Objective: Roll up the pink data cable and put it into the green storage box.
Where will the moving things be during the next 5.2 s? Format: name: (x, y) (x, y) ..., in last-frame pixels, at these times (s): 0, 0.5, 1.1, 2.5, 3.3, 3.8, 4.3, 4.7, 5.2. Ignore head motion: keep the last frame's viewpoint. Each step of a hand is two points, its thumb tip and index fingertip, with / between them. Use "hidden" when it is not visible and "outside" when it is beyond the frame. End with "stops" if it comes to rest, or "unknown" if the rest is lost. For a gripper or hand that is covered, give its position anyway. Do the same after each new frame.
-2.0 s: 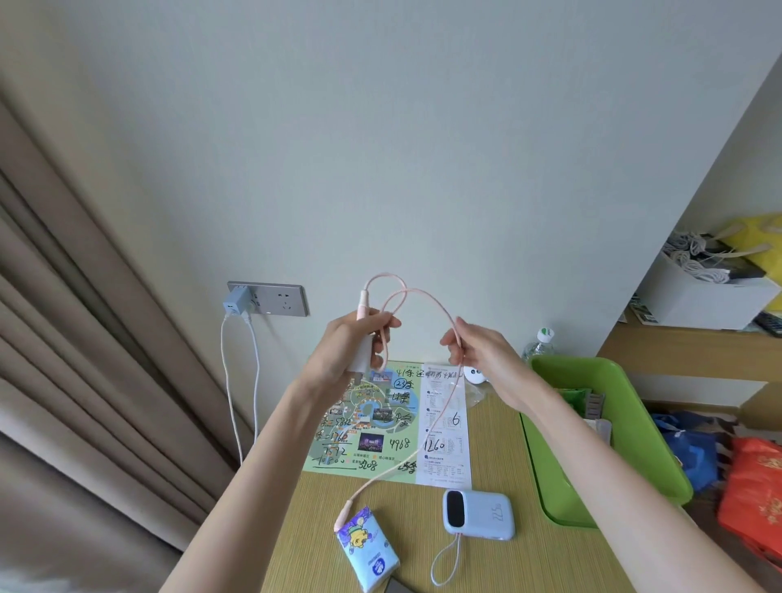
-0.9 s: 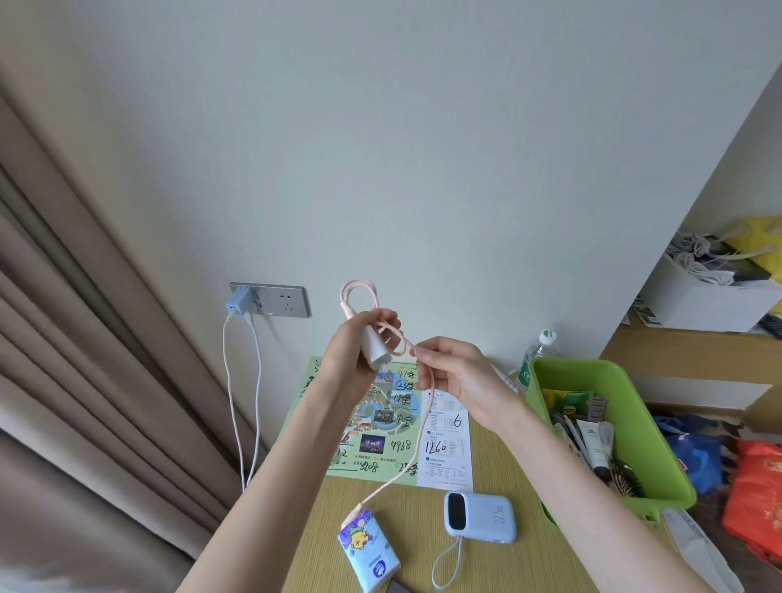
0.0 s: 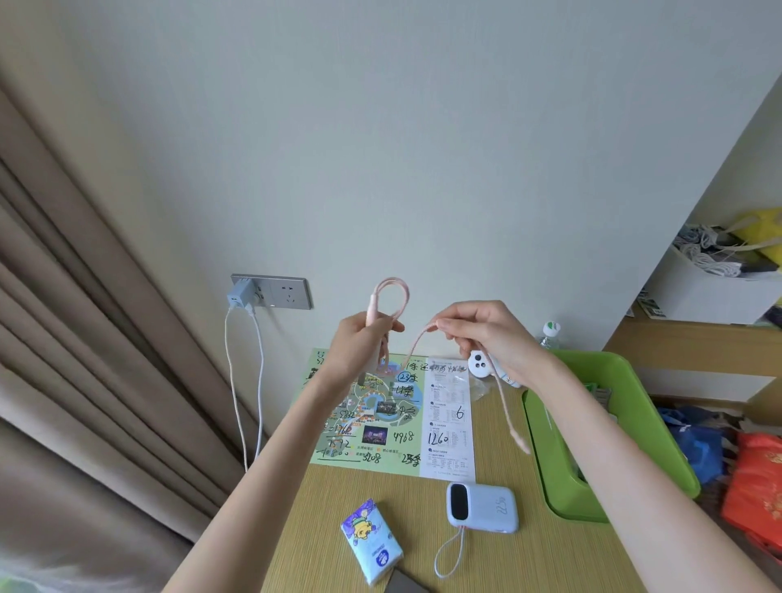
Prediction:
pink data cable with white charger: (387, 318) (432, 330) (408, 305) (435, 331) (453, 337) (414, 307) (418, 298) (433, 299) (439, 309)
left hand: (387, 322)/(399, 332) (442, 336)/(451, 355) (409, 309)/(428, 312) (433, 343)/(434, 357) (467, 357)/(454, 372) (423, 311)/(404, 309) (420, 305)/(407, 312) (432, 308)/(404, 312) (445, 324)/(420, 309)
right hand: (439, 325)/(428, 329) (436, 310)/(457, 300) (454, 317)/(444, 336) (451, 307)/(458, 315) (443, 305)/(435, 307) (443, 349)/(427, 337) (451, 297)/(447, 301) (441, 305)/(440, 322) (450, 300)/(456, 309)

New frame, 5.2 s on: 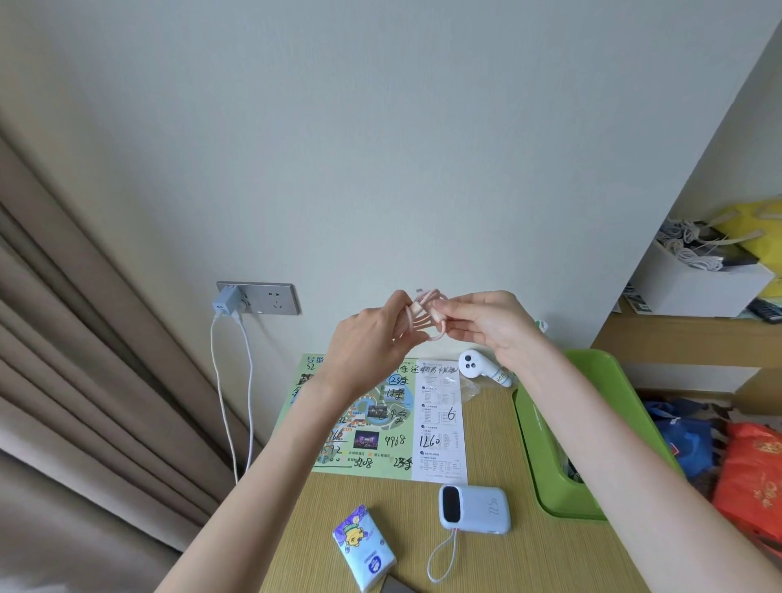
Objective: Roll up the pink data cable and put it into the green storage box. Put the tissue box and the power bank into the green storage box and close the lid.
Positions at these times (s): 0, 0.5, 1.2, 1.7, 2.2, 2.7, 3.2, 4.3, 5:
pink data cable with white charger: (420, 313) (421, 311) (448, 339) (547, 391) (587, 379) (575, 402) stops
blue cartoon tissue pack: (364, 547) (364, 547) (364, 547) (364, 547) (364, 547) (364, 547) (364, 547) (354, 554) outside
flat dark gray case: (396, 586) (396, 586) (396, 586) (396, 586) (396, 586) (396, 586) (396, 586) (396, 586) outside
left hand: (428, 327)/(403, 313) (437, 325)/(404, 318) (460, 345)/(446, 356) (574, 398)/(557, 404) (604, 380)/(578, 370) (571, 385)/(565, 367) (524, 389)/(531, 384) (382, 564)/(352, 540) outside/(287, 587)
right hand: (433, 303)/(439, 312) (431, 307)/(442, 303) (469, 342)/(466, 335) (593, 385)/(597, 384) (620, 392)/(627, 383) (605, 416)/(605, 387) (560, 419)/(553, 407) (448, 568)/(430, 534) outside

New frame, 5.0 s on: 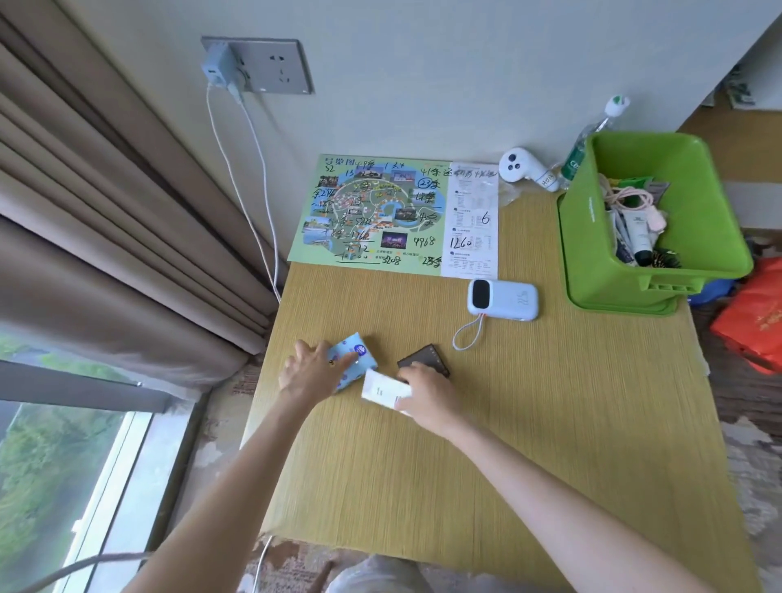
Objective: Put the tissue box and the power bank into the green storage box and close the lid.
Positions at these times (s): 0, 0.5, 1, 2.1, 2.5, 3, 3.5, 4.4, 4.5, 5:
blue cartoon tissue pack: (347, 361) (356, 360) (387, 349) (608, 171) (674, 179) (689, 190) stops
white paper packet: (389, 391) (415, 384) (440, 364) (719, 148) outside stops
light blue power bank: (503, 300) (503, 300) (503, 300) (503, 300) (503, 300) (503, 300) (502, 293) (661, 256) (657, 266) (486, 274)
green storage box: (648, 223) (648, 223) (648, 223) (648, 223) (648, 223) (648, 223) (648, 223) (648, 223) (648, 223) (637, 238)
left hand: (354, 354)/(326, 350) (368, 380)/(338, 344) (408, 352)/(380, 337) (596, 154)/(587, 147) (660, 169)/(643, 155) (553, 255)/(547, 239) (527, 311)/(522, 267) (687, 269)/(698, 223) (686, 277)/(697, 230) (630, 203)/(620, 176)
right hand: (399, 400)/(402, 385) (430, 384)/(424, 363) (443, 373)/(451, 360) (650, 206)/(673, 186) (712, 227)/(733, 182) (716, 237)/(739, 183) (716, 244)/(729, 220) (755, 250)/(724, 250) (743, 250)/(718, 253) (708, 246)/(716, 243)

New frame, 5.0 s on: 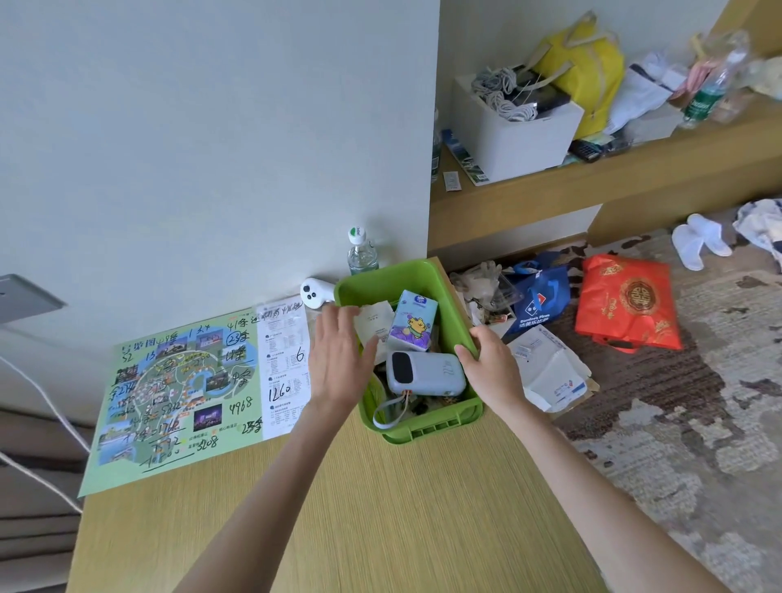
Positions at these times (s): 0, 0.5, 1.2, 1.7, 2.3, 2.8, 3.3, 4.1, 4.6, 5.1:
green storage box: (409, 350) (402, 349) (260, 417) (256, 422) (259, 423) (259, 430) (254, 474) (253, 463) (256, 458) (253, 450)
green box lid: hidden hidden (407, 374) (407, 374) (409, 395) (321, 355) (212, 416) (247, 420) (253, 419) (256, 418)
left hand: (373, 336)/(357, 315) (339, 342)/(334, 332) (192, 426)/(181, 415) (217, 490)/(202, 456) (224, 506)/(203, 471) (225, 494)/(202, 479) (143, 464)/(188, 465) (189, 449)/(184, 439) (200, 450)/(184, 434) (195, 424)/(175, 412)
right hand: (459, 344)/(468, 335) (455, 344)/(462, 347) (315, 405)/(323, 399) (376, 418)/(379, 410) (392, 470)/(391, 466) (344, 403)/(349, 416) (258, 442)/(243, 445) (325, 445)/(341, 473) (327, 449)/(334, 448) (324, 452)/(339, 445)

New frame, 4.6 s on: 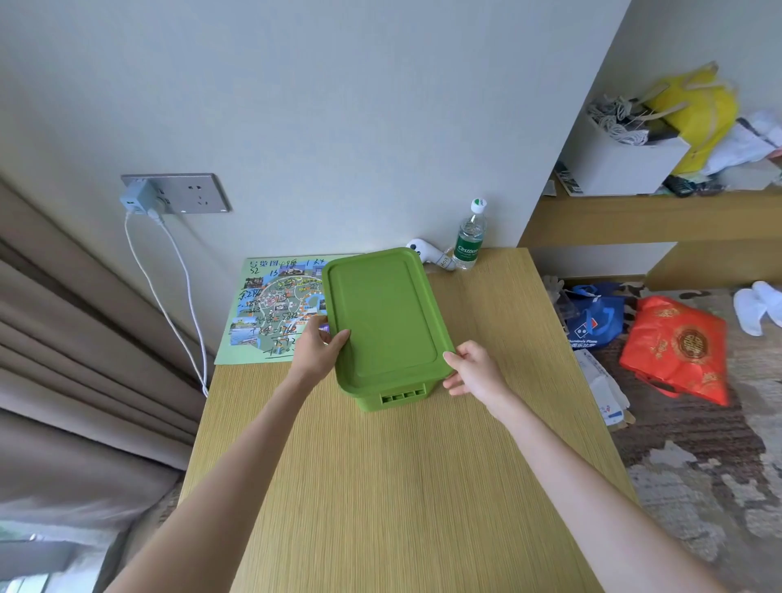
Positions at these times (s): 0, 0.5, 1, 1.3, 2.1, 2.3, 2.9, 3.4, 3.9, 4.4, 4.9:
green storage box: (389, 348) (385, 343) (386, 334) (386, 333) (390, 412) (394, 419) (394, 425) (394, 425) (395, 425) (387, 414) (318, 309)
green box lid: (387, 320) (386, 322) (388, 328) (388, 328) (389, 398) (393, 404) (391, 406) (393, 405) (395, 404) (388, 391) (319, 292)
left hand: (347, 331)/(329, 320) (342, 313)/(322, 304) (332, 259)/(335, 267) (334, 261)/(340, 272) (304, 375)/(306, 404) (301, 395)/(301, 429) (338, 386)/(326, 347) (345, 385)/(333, 353) (312, 395)/(295, 388) (305, 371)/(304, 385) (239, 281)/(240, 297)
right hand: (447, 354)/(450, 358) (445, 356)/(452, 358) (443, 356)/(446, 361) (449, 352)/(450, 356) (465, 355)/(468, 359) (459, 349)/(463, 353) (443, 387)/(466, 347) (439, 390)/(464, 347) (471, 411)/(477, 408) (468, 398)/(476, 426) (389, 290)/(402, 313)

